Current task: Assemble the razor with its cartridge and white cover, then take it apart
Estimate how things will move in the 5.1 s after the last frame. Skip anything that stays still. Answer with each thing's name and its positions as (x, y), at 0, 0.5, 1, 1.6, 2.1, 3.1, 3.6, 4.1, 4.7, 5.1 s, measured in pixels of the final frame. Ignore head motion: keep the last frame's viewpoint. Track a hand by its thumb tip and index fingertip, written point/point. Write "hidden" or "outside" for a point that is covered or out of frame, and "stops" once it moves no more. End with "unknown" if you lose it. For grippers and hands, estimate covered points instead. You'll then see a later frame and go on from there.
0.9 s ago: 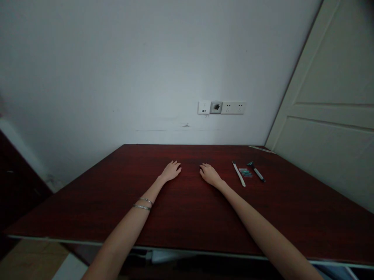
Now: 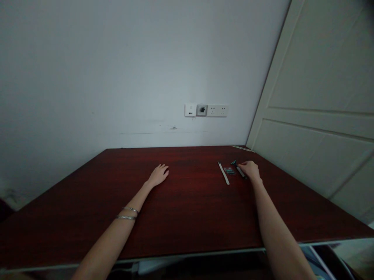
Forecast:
black and silver razor handle: (240, 170) (239, 170) (238, 166) (184, 165) (177, 167) (171, 175) stops
white toothbrush: (224, 173) (224, 173) (224, 173) (224, 173) (224, 173) (224, 173) (222, 173) (218, 173) (182, 177) (180, 179)
dark razor cartridge head: (234, 163) (234, 162) (234, 158) (180, 154) (175, 158) (172, 164) stops
left hand: (168, 171)/(168, 167) (168, 171)/(168, 167) (168, 171)/(168, 168) (176, 161)/(175, 167) (179, 165)/(176, 171) (173, 172)/(170, 174) (173, 173)/(170, 175) (173, 168)/(168, 174) (173, 170)/(170, 174) (175, 174)/(170, 175)
right hand: (239, 166)/(241, 166) (239, 170)/(241, 170) (236, 167)/(239, 167) (185, 165)/(185, 167) (177, 169)/(179, 172) (220, 168)/(220, 167) (221, 169)/(220, 167) (215, 170)/(217, 168) (181, 175)/(182, 174) (179, 176)/(180, 175)

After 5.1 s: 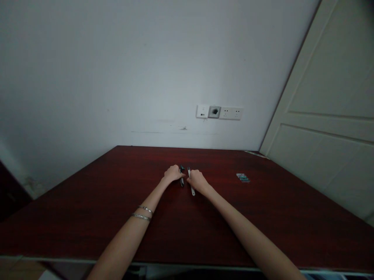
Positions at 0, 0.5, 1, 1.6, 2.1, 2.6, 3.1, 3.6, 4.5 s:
black and silver razor handle: (182, 179) (182, 178) (182, 178) (182, 178) (182, 178) (182, 178) (182, 178) (182, 178) (182, 171)
clear pack of blue razor cartridges: (243, 178) (243, 178) (243, 177) (245, 176) (206, 175) (199, 175) stops
left hand: (185, 176)/(180, 176) (184, 177)/(180, 177) (184, 176)/(180, 178) (185, 171)/(178, 176) (173, 166)/(172, 168) (173, 168)/(171, 166) (172, 168)/(170, 167) (172, 168)/(171, 167) (184, 175)/(181, 176)
right hand: (190, 178)/(190, 177) (204, 167)/(205, 165) (241, 174)/(240, 167) (242, 179)/(241, 168) (205, 180)/(203, 165) (197, 181)/(196, 169) (209, 170)/(206, 167) stops

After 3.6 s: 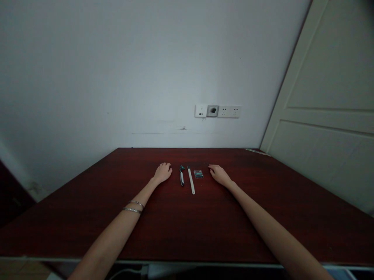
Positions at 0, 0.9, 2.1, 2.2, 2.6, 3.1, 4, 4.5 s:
black and silver razor handle: (182, 177) (182, 171) (197, 166) (198, 170) (197, 175) (196, 176) (196, 173) (196, 169)
dark razor cartridge head: (182, 167) (183, 164) (192, 156) (194, 157) (193, 160) (190, 162) (182, 170) (178, 174)
left hand: (171, 168)/(171, 167) (183, 174)/(181, 176) (181, 147)/(187, 150) (181, 147)/(190, 150) (183, 151)/(196, 155) (185, 153)/(198, 157) (174, 153)/(182, 160) (179, 156)/(181, 159)
right hand: (211, 170)/(207, 167) (210, 168)/(205, 165) (193, 160)/(194, 165) (195, 160)/(195, 165) (197, 161)/(194, 170) (193, 162)/(193, 171) (193, 161)/(191, 168) (194, 160)/(192, 163)

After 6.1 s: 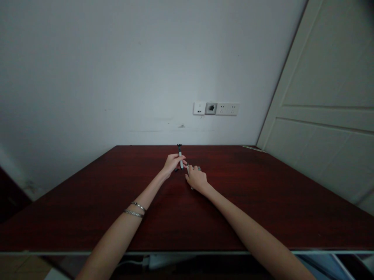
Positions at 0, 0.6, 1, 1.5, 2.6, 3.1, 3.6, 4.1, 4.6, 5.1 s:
white toothbrush: (189, 174) (191, 175) (192, 178) (203, 159) (202, 159) (201, 158) (200, 156) (199, 157) (201, 157) (204, 156)
left hand: (184, 156)/(186, 158) (185, 157)/(186, 159) (185, 157)/(186, 159) (185, 160)/(185, 160) (186, 166)/(188, 164) (187, 166)/(187, 163) (188, 166)/(188, 162) (187, 165)/(188, 161) stops
right hand: (187, 174)/(189, 169) (190, 174)/(190, 173) (191, 177)/(189, 175) (201, 157)/(201, 153) (206, 161)/(202, 158) (206, 160)/(201, 157) (205, 159)/(200, 156) (204, 159)/(199, 156) (204, 159)/(201, 156) (206, 158)/(203, 155)

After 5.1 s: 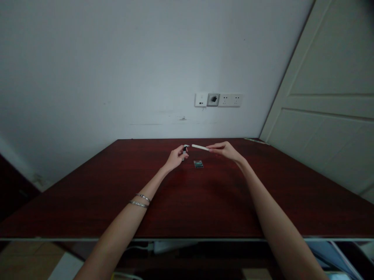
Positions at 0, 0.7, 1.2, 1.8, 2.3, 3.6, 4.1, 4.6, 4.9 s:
black and silver razor handle: (185, 151) (185, 153) (187, 154) (187, 154) (188, 154) (190, 160) (189, 157) stops

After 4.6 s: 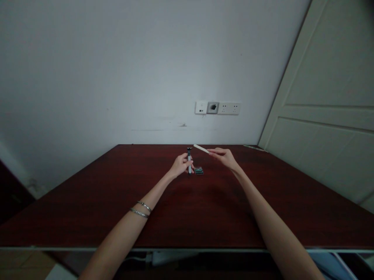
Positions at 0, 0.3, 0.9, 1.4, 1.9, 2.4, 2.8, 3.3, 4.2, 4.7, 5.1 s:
white toothbrush: (207, 152) (208, 152) (202, 154) (203, 151) (205, 153) (196, 167) (201, 164) (199, 162) (195, 169) (195, 164) (194, 164)
left hand: (195, 162)/(192, 160) (195, 161)/(193, 160) (196, 162)/(193, 160) (194, 160)/(194, 152) (192, 160)/(193, 155) (193, 160)/(192, 157) stops
right hand: (209, 154)/(206, 151) (209, 154)/(206, 151) (207, 156)/(203, 152) (206, 154)/(202, 150) (205, 156)/(202, 151) (196, 165)/(194, 168) (199, 162)/(197, 165) (196, 165)/(195, 169) (194, 164)/(193, 168) stops

